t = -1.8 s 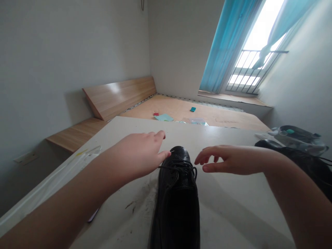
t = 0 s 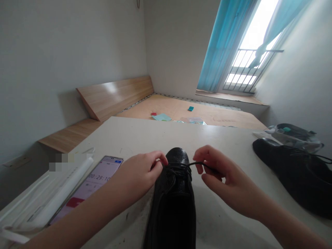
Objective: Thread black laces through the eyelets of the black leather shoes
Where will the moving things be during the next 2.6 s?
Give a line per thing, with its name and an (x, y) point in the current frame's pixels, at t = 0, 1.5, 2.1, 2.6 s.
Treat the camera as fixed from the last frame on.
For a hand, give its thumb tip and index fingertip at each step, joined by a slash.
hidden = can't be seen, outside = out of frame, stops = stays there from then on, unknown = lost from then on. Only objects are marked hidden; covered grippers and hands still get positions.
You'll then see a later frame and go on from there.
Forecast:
left hand: (165, 164)/(167, 170) (181, 174)/(180, 181) (180, 175)/(181, 174) (180, 170)/(178, 172)
right hand: (202, 178)/(195, 175) (177, 175)/(187, 180) (180, 175)/(184, 178) (183, 171)/(187, 173)

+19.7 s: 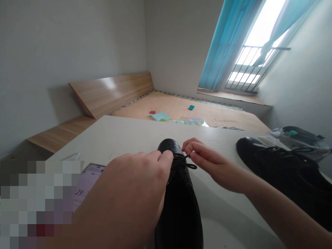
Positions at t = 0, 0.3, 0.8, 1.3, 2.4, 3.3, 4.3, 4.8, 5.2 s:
black leather shoe: (179, 195) (177, 197) (177, 214) (170, 224) (170, 224) (174, 214) outside (175, 210) (172, 217)
black shoelace: (184, 160) (186, 159) (184, 167) (177, 163) (172, 175) (179, 171) (176, 169) (174, 168) (182, 168)
left hand: (158, 172)/(164, 176) (160, 173)/(167, 173) (170, 183)/(173, 177) (177, 168)/(165, 179) (127, 152)/(138, 150) (170, 171)/(169, 169) (189, 203)/(176, 219) (171, 164)/(169, 171) unknown
right hand: (190, 150)/(187, 158) (216, 133)/(209, 140) (202, 161)/(197, 164) (179, 175)/(180, 175) (209, 169)/(209, 178) (181, 171)/(176, 170) unknown

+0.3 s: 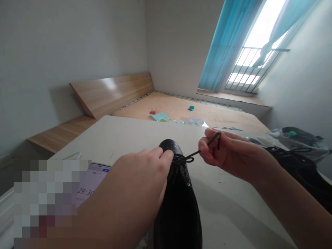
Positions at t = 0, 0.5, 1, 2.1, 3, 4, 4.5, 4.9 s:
black leather shoe: (178, 195) (178, 211) (172, 219) (172, 219) (175, 210) (173, 242) (176, 207) (174, 212)
black shoelace: (187, 158) (185, 165) (178, 161) (173, 173) (179, 170) (176, 168) (175, 167) (183, 166)
left hand: (162, 172)/(168, 172) (171, 182)/(174, 176) (178, 166)/(167, 176) (129, 151)/(140, 149) (171, 169)/(170, 168) (190, 197)/(178, 214) (172, 163)/(170, 169) unknown
right hand: (216, 132)/(209, 139) (203, 159)/(198, 163) (180, 174)/(181, 174) (209, 167)/(210, 176) (182, 169)/(177, 168) unknown

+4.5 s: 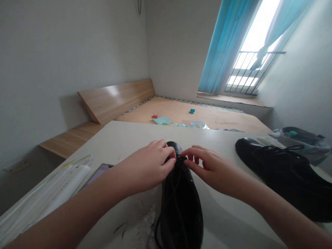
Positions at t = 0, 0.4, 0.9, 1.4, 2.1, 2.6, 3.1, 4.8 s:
black leather shoe: (181, 195) (179, 196) (179, 196) (173, 188) (178, 196) (178, 196) (178, 196) hidden
black shoelace: (178, 163) (187, 159) (202, 153) (174, 169) (181, 152) (183, 141) (203, 151) (219, 186)
right hand: (184, 160)/(181, 161) (182, 152)/(186, 163) (228, 130)/(235, 157) (172, 206)/(177, 218) (199, 152)/(204, 158) (212, 134)/(219, 139) (207, 149)/(194, 132) unknown

